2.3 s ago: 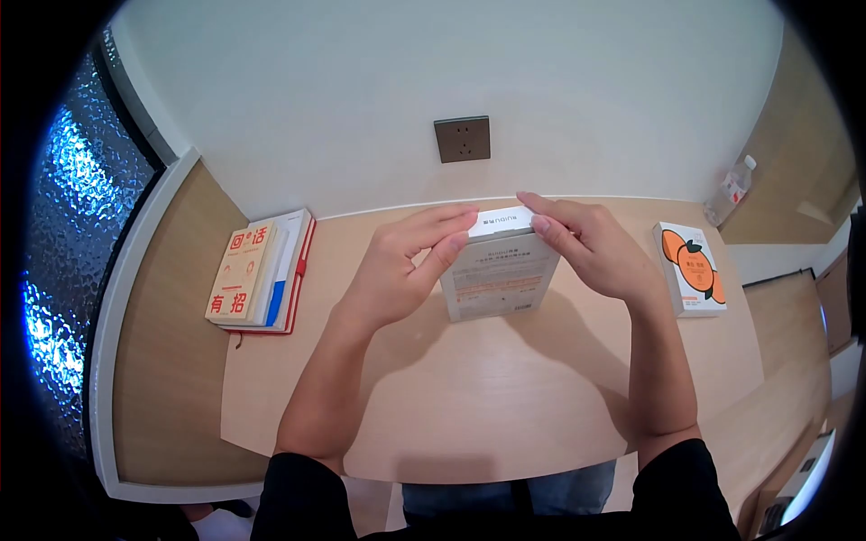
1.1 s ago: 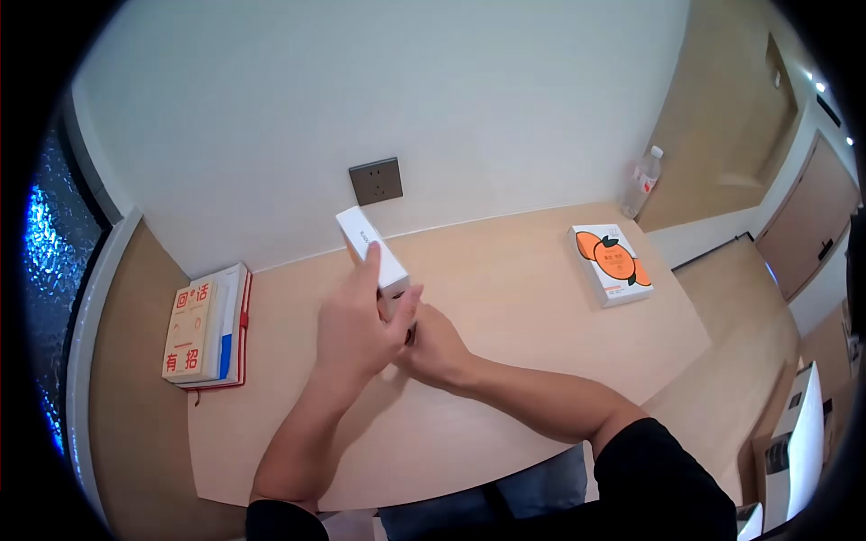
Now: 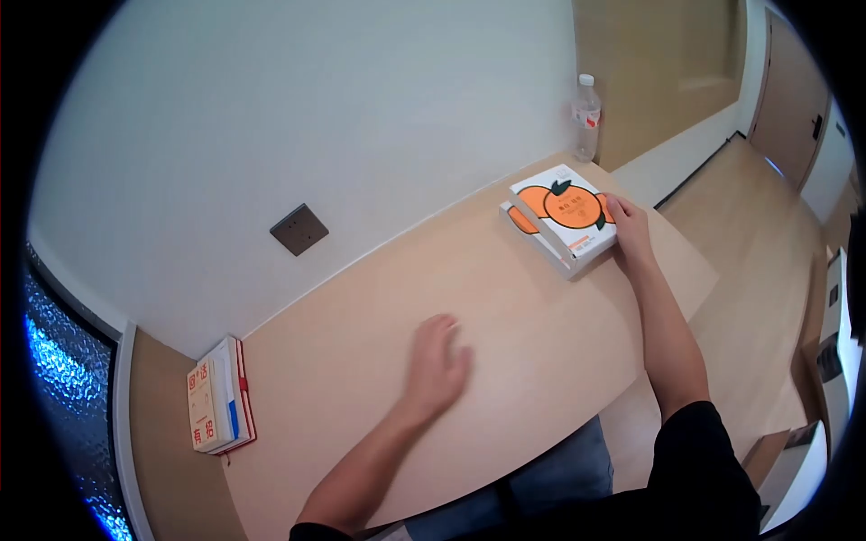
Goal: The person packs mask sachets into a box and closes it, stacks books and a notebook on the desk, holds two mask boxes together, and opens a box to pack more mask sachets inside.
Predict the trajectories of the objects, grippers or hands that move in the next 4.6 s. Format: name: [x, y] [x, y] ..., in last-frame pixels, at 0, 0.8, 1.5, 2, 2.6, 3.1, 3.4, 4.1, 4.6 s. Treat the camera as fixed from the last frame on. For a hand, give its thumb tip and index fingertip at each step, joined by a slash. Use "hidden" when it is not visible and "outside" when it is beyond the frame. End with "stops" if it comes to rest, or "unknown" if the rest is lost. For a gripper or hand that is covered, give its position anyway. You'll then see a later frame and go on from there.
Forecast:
white mask box with orange fruit print: [568, 211] [516, 192] stops
white mask box with orange fruit print: [545, 237] [507, 221] [516, 223] [523, 221] [519, 215] stops
left hand: [463, 347]/[454, 320] [527, 243]/[495, 209] [522, 241]/[490, 205] [525, 275]/[488, 237] [500, 316]/[466, 279] [219, 456]/[215, 468] [203, 447]/[210, 457] stops
right hand: [610, 197]/[597, 197] [547, 225]/[552, 182] [546, 234]/[552, 183] [545, 235]/[555, 184] [552, 241]/[576, 190] [460, 353]/[450, 308] [324, 416]/[308, 383] [255, 411]/[253, 385] [262, 415]/[258, 391]

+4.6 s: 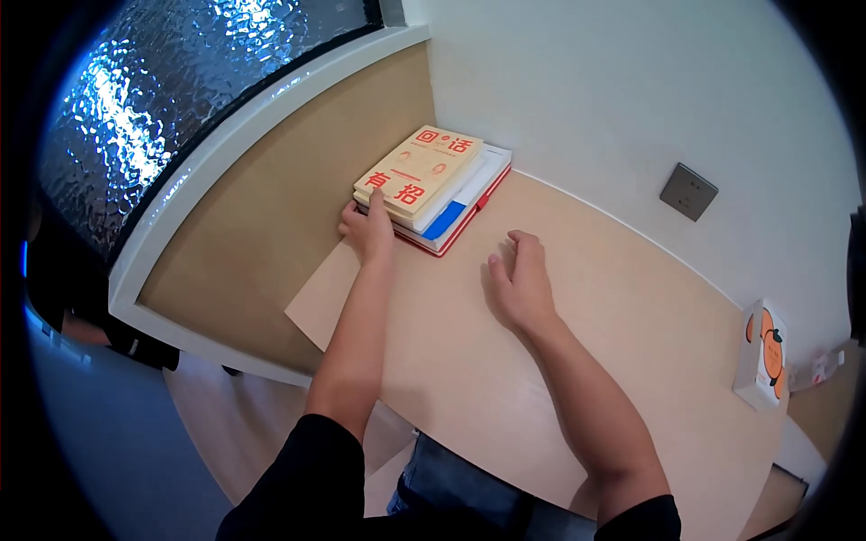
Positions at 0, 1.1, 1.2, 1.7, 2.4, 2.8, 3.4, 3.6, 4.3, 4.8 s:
cream book with large red Chinese characters: [419, 168] [419, 168] [419, 168] [431, 180] [462, 196] [489, 200] [580, 231] [666, 286] stops
yellow paperback book: hidden hidden hidden hidden hidden hidden [525, 236] [535, 231] [553, 212] [605, 296]
small white notebook: hidden hidden hidden hidden hidden hidden [506, 224] [510, 221] [534, 219] [558, 228]
blue and white Python book: [457, 199] [457, 199] [457, 199] [480, 207] [499, 224] [503, 262] [488, 196] [492, 192] [511, 200] [501, 221]
white textbook with blue cloud graphic: hidden hidden hidden hidden hidden hidden [476, 184] [481, 183] [502, 188] [481, 208]
red notebook with clasp: [478, 208] [478, 208] [478, 208] [439, 253] [442, 265] [430, 236] [464, 183] [466, 177] [482, 177] [453, 179]
left hand: [376, 190]/[349, 206] [344, 200]/[351, 205] [348, 199]/[356, 203] [355, 187]/[373, 193] [381, 172]/[398, 215] [404, 164]/[436, 176] [474, 172]/[479, 162] [480, 175]/[479, 161] [474, 223]/[486, 166] [452, 226]/[465, 157]
right hand: [498, 258]/[515, 235] [495, 260]/[505, 241] [494, 259]/[503, 241] [485, 246]/[502, 230] [506, 220]/[496, 223] [529, 242]/[504, 237] [525, 295]/[551, 274] [508, 317]/[541, 287] [505, 275]/[514, 249] [518, 254]/[542, 280]

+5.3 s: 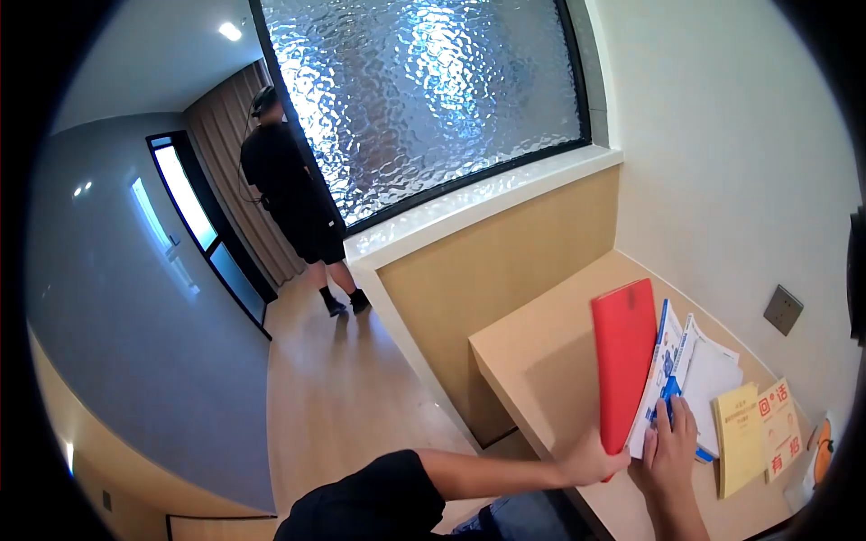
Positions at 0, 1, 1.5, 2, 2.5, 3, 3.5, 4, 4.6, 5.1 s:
cream book with large red Chinese characters: [778, 429] [778, 429] [778, 429] [778, 429] [778, 429] [780, 423] [762, 461] [746, 490] hidden [701, 424]
yellow paperback book: [739, 438] [739, 438] [744, 453] [733, 443] [729, 438] [746, 452] [747, 457] [735, 469] [747, 477] [747, 477]
small white notebook: [712, 379] [712, 379] [712, 379] [712, 379] [715, 390] [735, 388] stops
blue and white Python book: [690, 383] [722, 375] stops
white textbook with blue cloud graphic: [660, 372] [679, 348] stops
red notebook with clasp: [624, 361] [613, 273] [607, 324] [607, 317] stops
left hand: [628, 447]/[626, 395] [627, 332]/[590, 290] [585, 311]/[589, 315] [682, 410]/[696, 379] [711, 419]/[727, 397] [723, 444]/[733, 398] [705, 500]/[732, 471] [712, 476]/[717, 443] [717, 474]/[731, 437] [709, 437]/[717, 423]
right hand: [649, 434]/[665, 404] [653, 409]/[658, 411] [746, 500]/[760, 489] [754, 486]/[774, 475] [761, 466]/[759, 462] [781, 425]/[801, 417] [775, 441]/[788, 453] [756, 487]/[764, 500] unknown

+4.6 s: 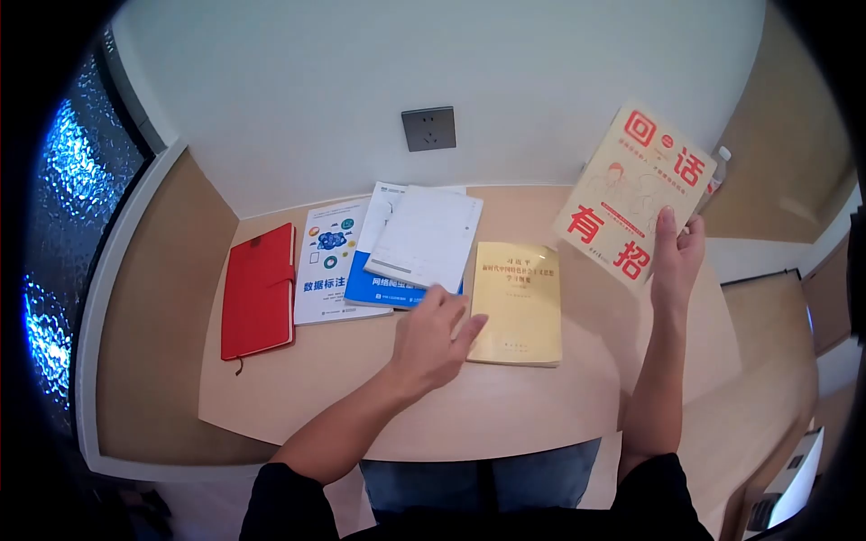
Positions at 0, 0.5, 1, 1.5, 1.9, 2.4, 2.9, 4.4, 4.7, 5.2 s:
cream book with large red Chinese characters: [636, 193] [418, 288] [452, 344] [478, 333] [486, 314] [484, 341] [501, 315] [509, 339] [494, 338] [484, 330]
yellow paperback book: [517, 303] [517, 303] [535, 306] [523, 278] [491, 258] [479, 298] [497, 279] [493, 312] [488, 310] [478, 297]
small white notebook: [425, 238] [425, 238] [425, 238] [425, 238] [425, 238] [425, 238] [431, 233] [502, 303] [490, 299] [490, 284]
left hand: [479, 327]/[458, 284] [419, 316]/[421, 292] [442, 359]/[443, 326] [467, 357]/[470, 330] [463, 346]/[439, 306] [465, 354]/[449, 317] [401, 252]/[411, 235] [462, 371]/[454, 310] [468, 356]/[444, 308] [466, 352]/[437, 301]
right hand: [661, 210]/[658, 214] [540, 257]/[562, 235] [556, 271]/[579, 259] [555, 276]/[550, 268] [561, 282]/[544, 249] [527, 335]/[502, 301] [506, 327]/[519, 283] [495, 342]/[501, 300] [487, 346]/[493, 311] [486, 346]/[512, 287]

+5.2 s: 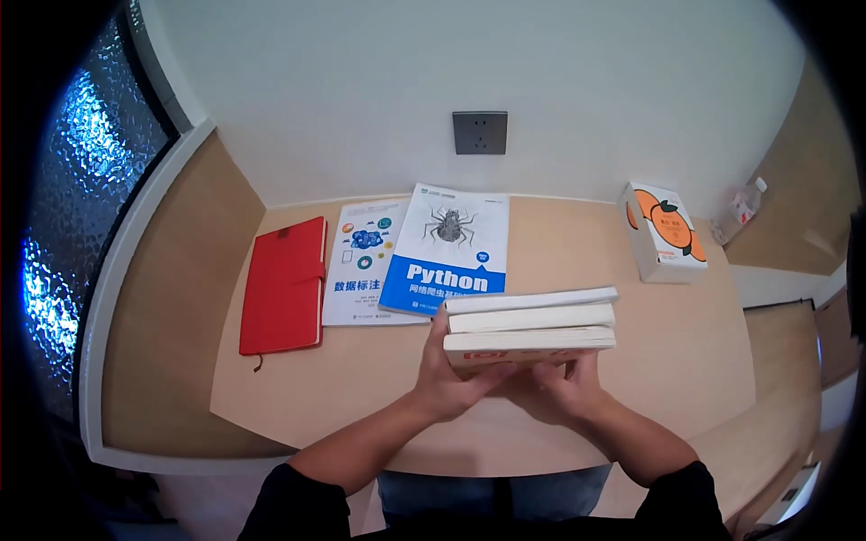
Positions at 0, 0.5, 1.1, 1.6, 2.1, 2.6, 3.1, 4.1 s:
yellow paperback book: [532, 319] [530, 308] [528, 321] [531, 317] [528, 336] [533, 342] [537, 337] [532, 335]
small white notebook: [532, 300] [529, 290] [526, 300] [529, 297] [525, 318] stops
blue and white Python book: [449, 250] [449, 250] [453, 254] [467, 258] [519, 293] [525, 301] [528, 300] [526, 294]
white textbook with blue cloud graphic: [365, 261] [365, 261] [365, 261] [365, 261] [365, 261] [365, 261] [379, 261] [502, 239]
left hand: [509, 372]/[483, 316] [491, 361]/[474, 317] [423, 293]/[408, 289] [458, 309]/[454, 284] [452, 357]/[469, 325] [371, 264]/[369, 257] [380, 296]/[338, 277] [442, 302]/[449, 292]
right hand: [531, 367]/[559, 308] [533, 357]/[561, 306] [525, 368]/[533, 338] [525, 367]/[533, 334] [527, 371]/[573, 298] [526, 371]/[546, 319] [528, 368]/[543, 333] [529, 368]/[554, 311]

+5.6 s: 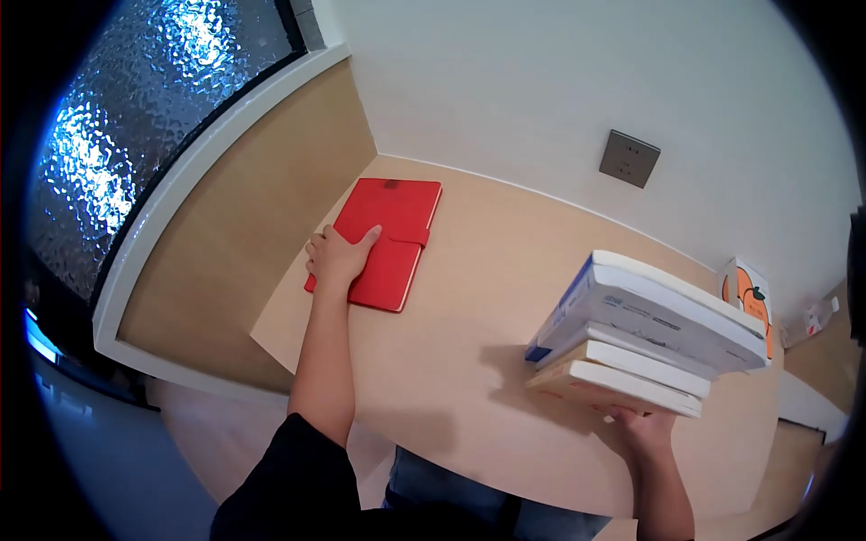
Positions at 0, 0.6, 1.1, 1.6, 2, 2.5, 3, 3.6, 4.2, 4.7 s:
cream book with large red Chinese characters: [616, 392] [627, 396] [620, 393] [562, 366] [558, 356] [580, 351] [583, 366] [598, 357] [568, 356] [557, 352]
yellow paperback book: [636, 368] [637, 372] [633, 371] [582, 341] [582, 318] [608, 303] [604, 331] [613, 326] [581, 318] [563, 316]
small white notebook: [640, 349] [634, 352] [637, 351] [589, 321] [590, 300] [612, 285] [608, 314] [617, 309] [583, 298] [567, 297]
blue and white Python book: [649, 325] [658, 326] [654, 323] [596, 290] [597, 265] [621, 256] [618, 287] [632, 278] [602, 276] [594, 273]
white textbook with blue cloud graphic: [663, 287] [666, 294] [667, 294] [604, 253] [601, 230] [630, 217] [628, 249] [648, 247] [621, 236] [609, 237]
red notebook with clasp: [380, 242] [421, 249] [460, 218] [490, 188] [598, 198] [628, 196] [630, 227] [653, 225] [625, 214] [612, 211]
left hand: [377, 231]/[330, 232] [406, 238]/[377, 240] [438, 226]/[408, 210] [435, 232]/[438, 221] [494, 252]/[518, 242] [528, 348]/[528, 260] [548, 368]/[531, 270] [553, 370]/[522, 255] [524, 359]/[503, 248] [515, 352]/[496, 246]
right hand: [600, 410]/[632, 370] [613, 408]/[631, 384] [604, 403]/[614, 370] [584, 394]/[631, 326] [587, 384]/[667, 314] [581, 383]/[629, 321] [576, 391]/[607, 340] [641, 373]/[638, 335] [577, 359]/[599, 330] [570, 347]/[584, 326]

